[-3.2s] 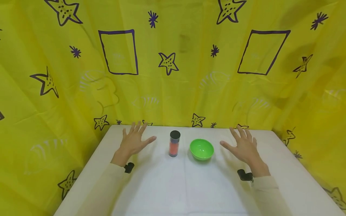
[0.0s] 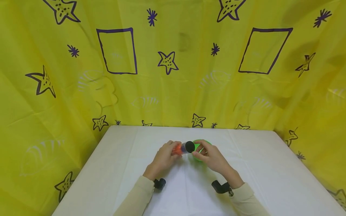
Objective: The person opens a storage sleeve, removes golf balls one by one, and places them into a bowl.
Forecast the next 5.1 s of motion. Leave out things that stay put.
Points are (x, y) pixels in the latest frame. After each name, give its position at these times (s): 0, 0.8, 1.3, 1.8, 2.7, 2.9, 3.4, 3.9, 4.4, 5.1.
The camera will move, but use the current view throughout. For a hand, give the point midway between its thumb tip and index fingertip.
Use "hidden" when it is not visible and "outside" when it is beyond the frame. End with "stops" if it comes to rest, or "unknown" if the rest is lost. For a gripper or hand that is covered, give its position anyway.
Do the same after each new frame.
clear plastic golf ball sleeve: (181, 149) (183, 148) (185, 148) (186, 150) (184, 152) (183, 152) (177, 148) (175, 145) stops
black round cap: (190, 146) (196, 147) (198, 147) (199, 147) (198, 149) (197, 149) (198, 148) (196, 151) (191, 158) (185, 168)
blue golf ball: (184, 148) (189, 148) (192, 148) (192, 150) (191, 151) (190, 152) (184, 146) (181, 144) stops
orange golf ball: (179, 149) (181, 148) (183, 149) (184, 150) (182, 152) (181, 153) (175, 148) (173, 145) stops
orange golf ball: (175, 151) (175, 149) (177, 150) (176, 152) (175, 153) (174, 154) (168, 150) (166, 148) stops
left hand: (184, 151) (185, 150) (186, 151) (187, 154) (186, 156) (185, 157) (179, 152) (176, 149) (174, 147) (174, 147)
right hand: (195, 149) (197, 148) (199, 146) (200, 148) (198, 151) (198, 151) (200, 151) (198, 153) (192, 160) (188, 169)

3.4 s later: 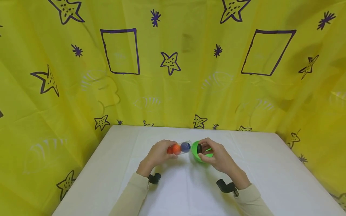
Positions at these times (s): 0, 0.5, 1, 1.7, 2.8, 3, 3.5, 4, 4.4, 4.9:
black round cap: (200, 149) (198, 152) (192, 159) (186, 168) (186, 172) stops
left hand: (180, 152) (178, 150) (176, 148) (176, 147) (176, 148) (176, 148) (177, 146) (179, 146) (181, 146) (182, 147)
right hand: (201, 151) (200, 154) (194, 160) (189, 170) (190, 173) (189, 172) (192, 161) (197, 153) stops

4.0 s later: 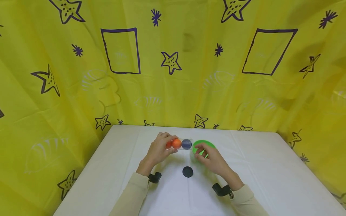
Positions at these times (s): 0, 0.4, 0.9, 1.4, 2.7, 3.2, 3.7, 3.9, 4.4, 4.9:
blue golf ball: (187, 144) (188, 146) (189, 147) (190, 147) (198, 148) (199, 148) (200, 147) (202, 147) (206, 145) (207, 147)
orange golf ball: (177, 143) (178, 144) (180, 145) (180, 145) (187, 146) stops
orange golf ball: (169, 143) (171, 144) (172, 145) (172, 145) (177, 144) stops
right hand: (198, 153) (197, 151) (197, 150) (197, 150) (199, 150) (200, 150) (202, 149) (204, 148) (209, 146) (210, 147)

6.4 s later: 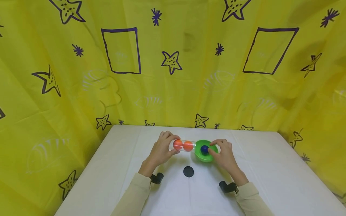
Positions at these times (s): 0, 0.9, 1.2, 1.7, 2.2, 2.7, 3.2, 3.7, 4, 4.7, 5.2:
orange golf ball: (188, 146) (190, 146) (191, 147) (194, 147) (197, 147) (200, 147) (201, 146) (205, 143) (208, 143) (212, 144) (212, 147)
right hand: (212, 148) (200, 149) (199, 150) (199, 149) (200, 149) (201, 149) (203, 148) (208, 145) (211, 143) (215, 144) (215, 148)

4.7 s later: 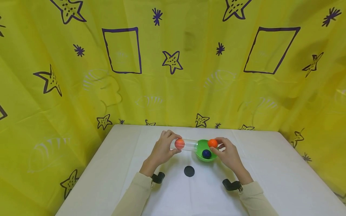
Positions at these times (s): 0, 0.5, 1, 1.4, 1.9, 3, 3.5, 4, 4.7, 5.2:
orange golf ball: (212, 144) (213, 147) (212, 147) (205, 148) stops
orange golf ball: (180, 144) (180, 144) (180, 144) (180, 144) (180, 144) (181, 144) (182, 144) (186, 145) (197, 147) (202, 148)
right hand: (215, 144) (215, 147) (216, 148) (216, 148) (217, 146) (201, 148) stops

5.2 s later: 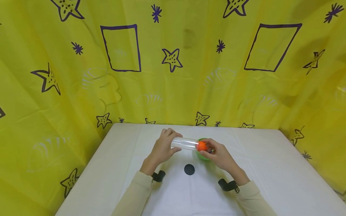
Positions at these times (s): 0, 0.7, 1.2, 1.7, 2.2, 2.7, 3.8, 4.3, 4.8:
clear plastic golf ball sleeve: (184, 143) (183, 141) (184, 140) (184, 139) (183, 139) (184, 139) (179, 137) (175, 139) (174, 142)
orange golf ball: (202, 146) (205, 144) (212, 141) (215, 142) (214, 145) (214, 147) (212, 151) stops
left hand: (184, 143) (183, 142) (184, 142) (184, 142) (184, 143) (184, 143) (181, 141) (179, 144) (177, 147)
right hand: (202, 149) (208, 145) (214, 142) (217, 143) (217, 146) (216, 147) (221, 145) (224, 144) (227, 143)

